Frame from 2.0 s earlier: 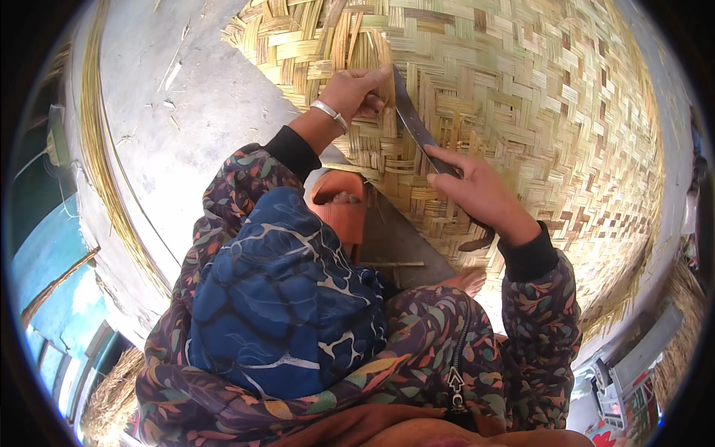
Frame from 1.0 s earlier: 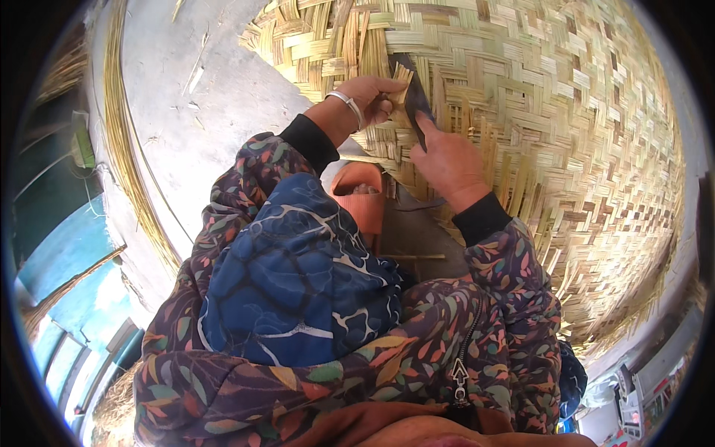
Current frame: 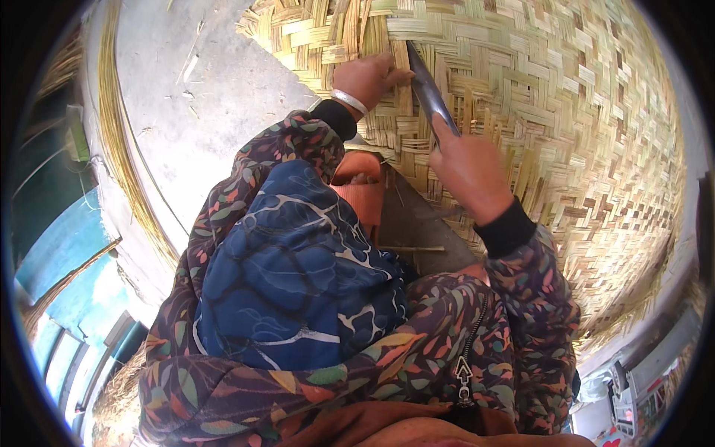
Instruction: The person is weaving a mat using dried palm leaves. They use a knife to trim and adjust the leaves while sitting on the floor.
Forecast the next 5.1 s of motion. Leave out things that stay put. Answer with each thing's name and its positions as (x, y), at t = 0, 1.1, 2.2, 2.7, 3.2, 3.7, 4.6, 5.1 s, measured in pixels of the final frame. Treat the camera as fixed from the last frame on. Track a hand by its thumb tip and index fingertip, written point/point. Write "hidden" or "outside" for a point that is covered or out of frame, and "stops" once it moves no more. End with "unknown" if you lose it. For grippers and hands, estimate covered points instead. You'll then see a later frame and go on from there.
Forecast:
long dark metal knife: (437, 112) (445, 170) (447, 141) (442, 129) (471, 164) (482, 171) (472, 162) (466, 164)
left hand: (412, 76)/(383, 74) (427, 98)/(417, 107) (415, 75)/(411, 91) (423, 78)/(414, 91) (424, 98)/(400, 94) (439, 89)/(433, 82) (433, 105)/(429, 111) (430, 100)/(428, 110)
right hand: (445, 148)/(441, 121) (470, 224)/(453, 178) (457, 186)/(456, 153) (444, 166)/(444, 133) (488, 218)/(483, 179) (507, 238)/(493, 191) (485, 210)/(480, 175) (481, 213)/(477, 182)

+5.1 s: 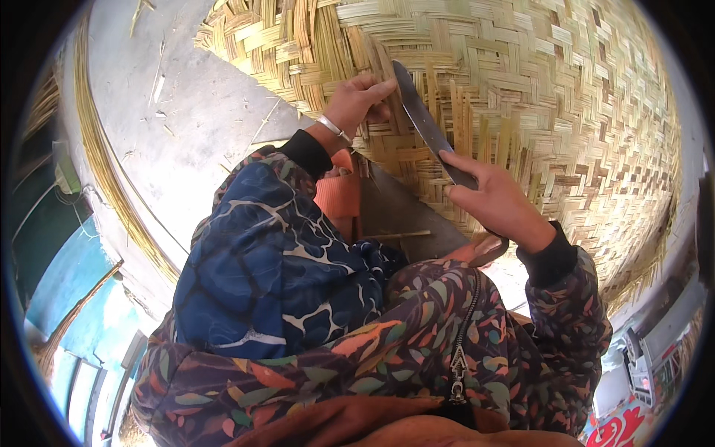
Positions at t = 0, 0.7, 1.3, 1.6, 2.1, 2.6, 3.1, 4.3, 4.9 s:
long dark metal knife: (437, 142) (444, 144) (423, 112) (421, 109) (448, 135) (488, 144) (491, 156) (459, 167) (429, 193)
left hand: (392, 82)/(392, 92) (388, 74)/(391, 89) (403, 84)/(400, 98) (405, 74)/(398, 90) (407, 82)/(374, 86) (411, 87)/(403, 67) (441, 111)/(434, 107) (432, 121)/(434, 118) (431, 127)/(420, 131)
right hand: (457, 192)/(452, 159) (470, 202)/(461, 165) (427, 152)/(427, 116) (427, 151)/(425, 115) (462, 187)/(457, 147) (511, 210)/(500, 162) (507, 212)/(497, 169) (487, 232)/(469, 185) (465, 247)/(444, 203)

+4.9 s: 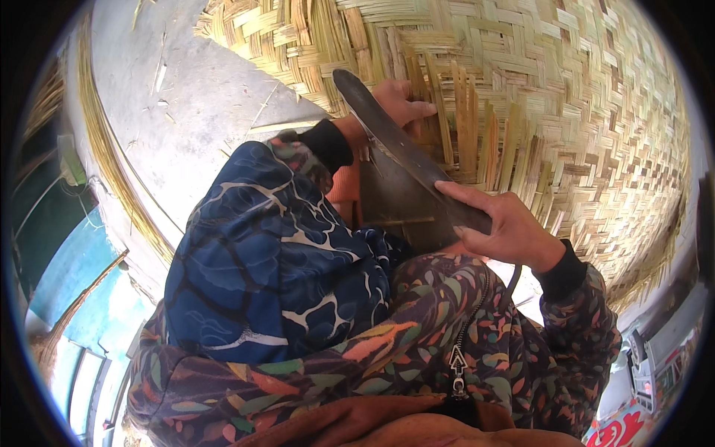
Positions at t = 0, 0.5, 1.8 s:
long dark metal knife: (427, 174) (456, 148) (448, 113)
left hand: (430, 109)/(420, 114) (422, 96)/(413, 99) (429, 76)/(421, 93)
right hand: (466, 232)/(443, 185) (487, 210)/(470, 172) (457, 148)/(449, 111)

